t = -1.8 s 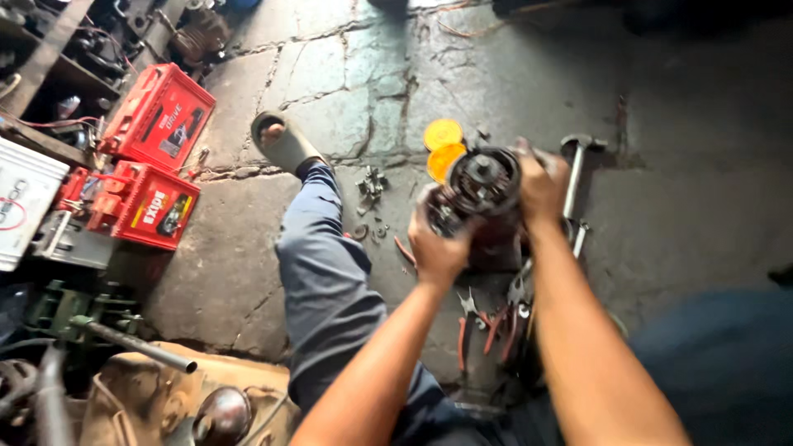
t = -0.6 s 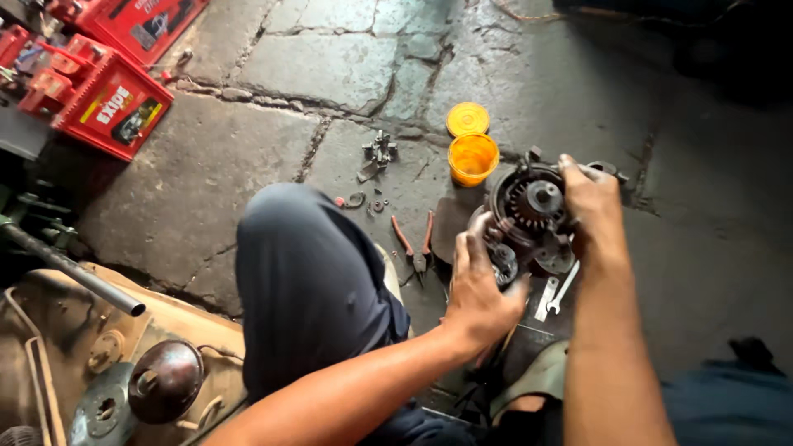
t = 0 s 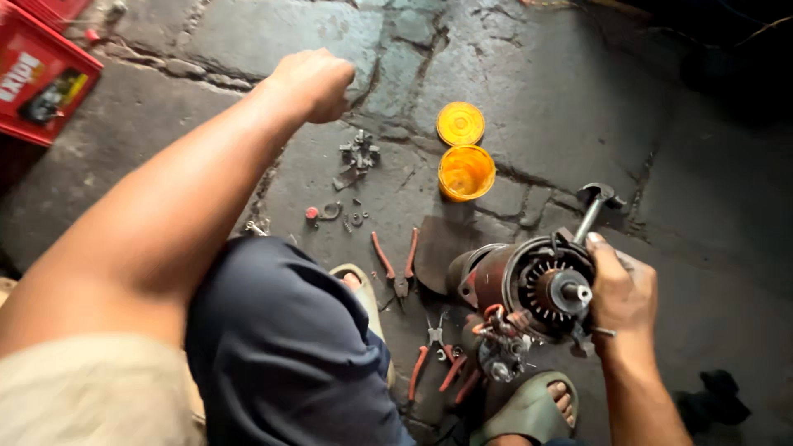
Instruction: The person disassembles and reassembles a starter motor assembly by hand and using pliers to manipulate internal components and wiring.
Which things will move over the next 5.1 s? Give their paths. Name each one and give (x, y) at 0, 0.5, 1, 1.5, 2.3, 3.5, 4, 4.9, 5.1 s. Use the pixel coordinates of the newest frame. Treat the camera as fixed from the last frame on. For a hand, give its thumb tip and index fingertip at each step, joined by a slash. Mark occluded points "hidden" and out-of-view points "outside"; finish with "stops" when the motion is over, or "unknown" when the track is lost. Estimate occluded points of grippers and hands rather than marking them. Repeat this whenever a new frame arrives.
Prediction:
starter motor: (527, 295) (532, 289) (537, 266) (532, 301) (671, 329) stops
metal brush holder plate: (359, 152) (361, 147) (363, 140) (395, 64) (651, 323) (632, 363) (631, 356) (635, 334) (637, 338)
left hand: (341, 106)/(336, 91) (360, 169)/(361, 167) (364, 162)/(361, 151) (415, 55)/(407, 73) (575, 311)/(618, 297) (548, 326)/(591, 336) (549, 324)/(597, 343) (565, 323)/(607, 333) (563, 322)/(601, 334)
right hand: (598, 238)/(583, 257) (617, 262)/(601, 265) (606, 254)/(601, 246) (595, 236)/(583, 264) (698, 420)/(760, 338) (678, 428)/(726, 417) (687, 404)/(740, 413) (692, 390)/(699, 378) (711, 389)/(713, 394)

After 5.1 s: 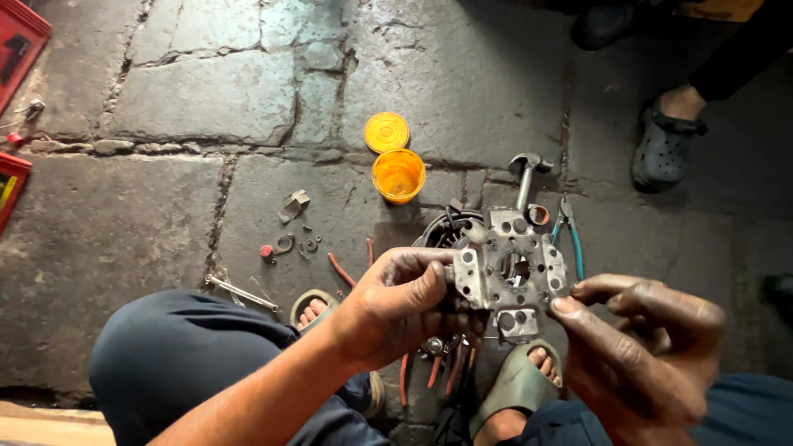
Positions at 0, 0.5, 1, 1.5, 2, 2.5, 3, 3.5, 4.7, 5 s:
metal brush holder plate: (509, 271) (510, 277) (512, 281) (511, 297) (503, 309) (508, 328) (514, 361) (516, 346) (542, 345) (540, 302)
left hand: (436, 271)/(479, 275) (437, 276)/(479, 276) (435, 279)/(480, 278) (460, 279)/(495, 315) (493, 335)/(488, 262) (478, 357)/(498, 317) (473, 424)/(498, 358) (490, 383)/(507, 330) (483, 319)/(522, 322) (478, 281)/(498, 306)
right hand: (577, 300)/(562, 299) (561, 301)/(580, 309) (537, 337)/(558, 315) (573, 297)/(570, 280) (550, 287)/(527, 287) (544, 286)/(522, 293) (535, 301)/(518, 307) (519, 301)/(489, 302) (609, 376)/(566, 303) (592, 321)/(549, 288)

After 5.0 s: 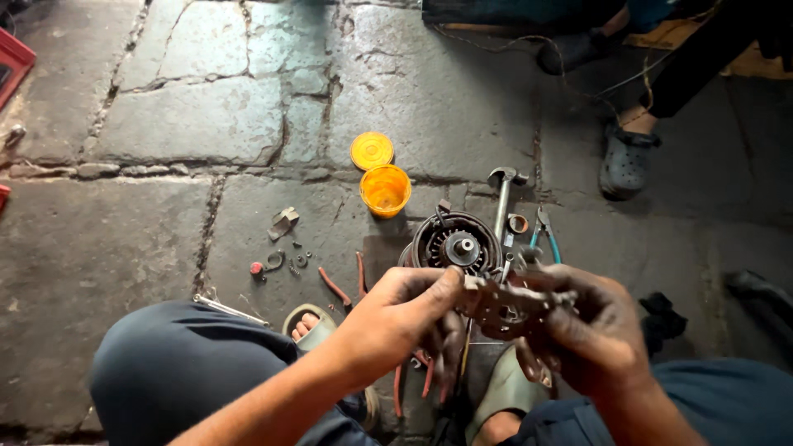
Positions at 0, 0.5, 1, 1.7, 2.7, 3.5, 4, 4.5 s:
metal brush holder plate: (514, 301) (465, 299) (485, 322) (485, 349) (476, 315) (492, 372) (490, 397) (476, 359)
left hand: (460, 283)/(478, 307) (467, 310)/(467, 281) (485, 324)/(478, 275) (472, 343)/(468, 295) (404, 235)/(442, 259) (429, 322)/(432, 313) (426, 405)/(435, 357) (393, 267)/(425, 298)
right hand: (559, 315)/(522, 290) (543, 287)/(521, 281) (509, 334)/(515, 291) (571, 323)/(552, 302) (575, 237)/(531, 274) (591, 308)/(551, 334) (615, 387)/(571, 401) (573, 281)/(541, 327)

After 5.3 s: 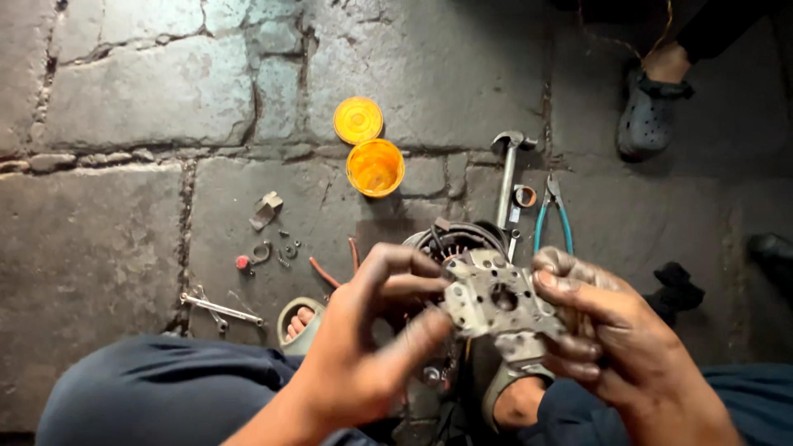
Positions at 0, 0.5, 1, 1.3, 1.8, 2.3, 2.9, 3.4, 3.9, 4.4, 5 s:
metal brush holder plate: (502, 301) (522, 372) (498, 364) (503, 371) (519, 376) (515, 374) (515, 389) (511, 327) (478, 276) (480, 282) (480, 284)
left hand: (449, 329)/(435, 272) (465, 398)/(476, 358) (468, 386)/(464, 358) (470, 388)/(469, 365) (501, 401)/(486, 359) (486, 413)/(487, 352) (480, 423)/(485, 373) (471, 393)/(500, 376) (447, 309)/(442, 278) (448, 311)/(447, 286) (462, 315)/(456, 290)
right hand: (555, 280)/(542, 274) (574, 343)/(542, 335) (519, 393)/(528, 326) (517, 393)/(530, 329) (516, 388)/(545, 327) (562, 402)/(506, 352) (552, 404)/(531, 353) (556, 321)/(536, 279) (511, 260)/(505, 227) (507, 265)/(498, 238) (497, 278)/(487, 233)

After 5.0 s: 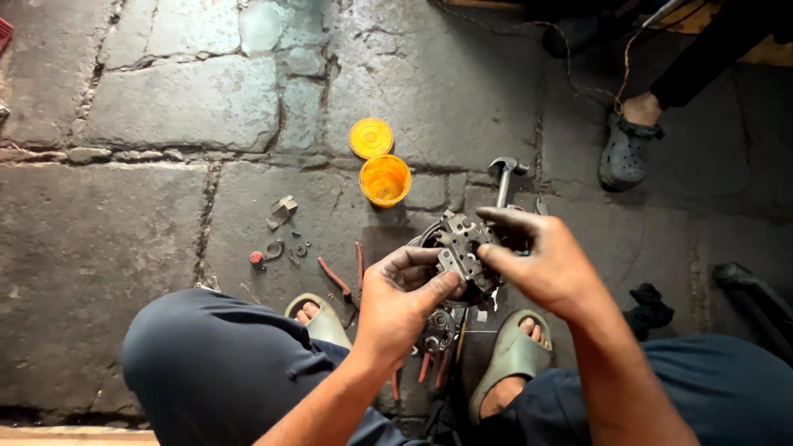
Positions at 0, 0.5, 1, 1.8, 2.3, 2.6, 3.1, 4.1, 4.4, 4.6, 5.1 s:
metal brush holder plate: (468, 253) (472, 252) (474, 250) (472, 261) (485, 250) (432, 277) (351, 287) (323, 310) (330, 304) (317, 305) (225, 312)
red-handled long-nose pliers: (395, 382) (395, 382) (395, 382) (395, 382) (395, 382) (395, 382) (395, 382) (395, 382) (395, 382) (395, 382) (335, 434)
dark red-handled combination pliers: (432, 368) (432, 368) (432, 368) (432, 368) (432, 368) (432, 368) (432, 368) (427, 348) (435, 354) (457, 352) outside
left hand: (453, 274)/(449, 258) (455, 272)/(452, 260) (458, 273)/(451, 246) (456, 275)/(446, 258) (453, 277)/(434, 230) (409, 276)/(414, 207) (309, 270)/(349, 205) (247, 264)/(320, 217) (258, 257)/(329, 213) (239, 268)/(313, 223) (112, 278)/(194, 217)
right hand: (482, 248)/(476, 215) (496, 222)/(484, 204) (500, 226)/(492, 229) (490, 235)/(496, 251) (520, 225)/(523, 226) (454, 342)/(471, 307) (542, 240)/(542, 244) (421, 360)/(447, 338) (438, 351)/(450, 349) (464, 341)/(481, 346) (391, 366)/(418, 343)

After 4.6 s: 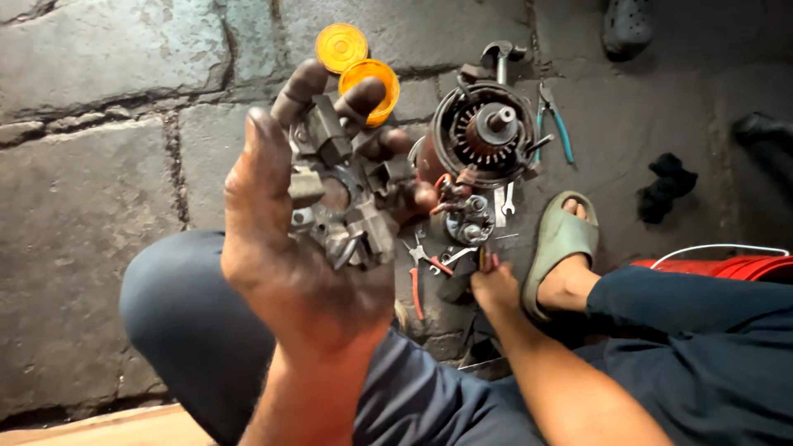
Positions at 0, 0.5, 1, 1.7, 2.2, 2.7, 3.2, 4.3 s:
metal brush holder plate: (341, 188) (226, 206) (259, 205) (253, 198) (312, 174) (356, 194) (378, 195) (387, 196)
red-handled long-nose pliers: (420, 269) (406, 307) (420, 295) (381, 334) hidden hidden hidden hidden
dark red-handled combination pliers: (487, 260) (502, 346) stops
left hand: (230, 142)/(311, 86) (48, 161)/(147, 70) (103, 145)/(203, 76) (100, 147)/(173, 72) (110, 154)/(281, 100) (205, 160)/(308, 85) (261, 161)/(331, 82) (275, 166)/(344, 84)
right hand: (480, 265)/(497, 268) (412, 304)/(434, 277) (411, 302)/(434, 282) (399, 279)/(413, 265) (491, 397)/(471, 326) (464, 416)/(426, 389) (494, 402)/(442, 385) (508, 395)/(438, 374)

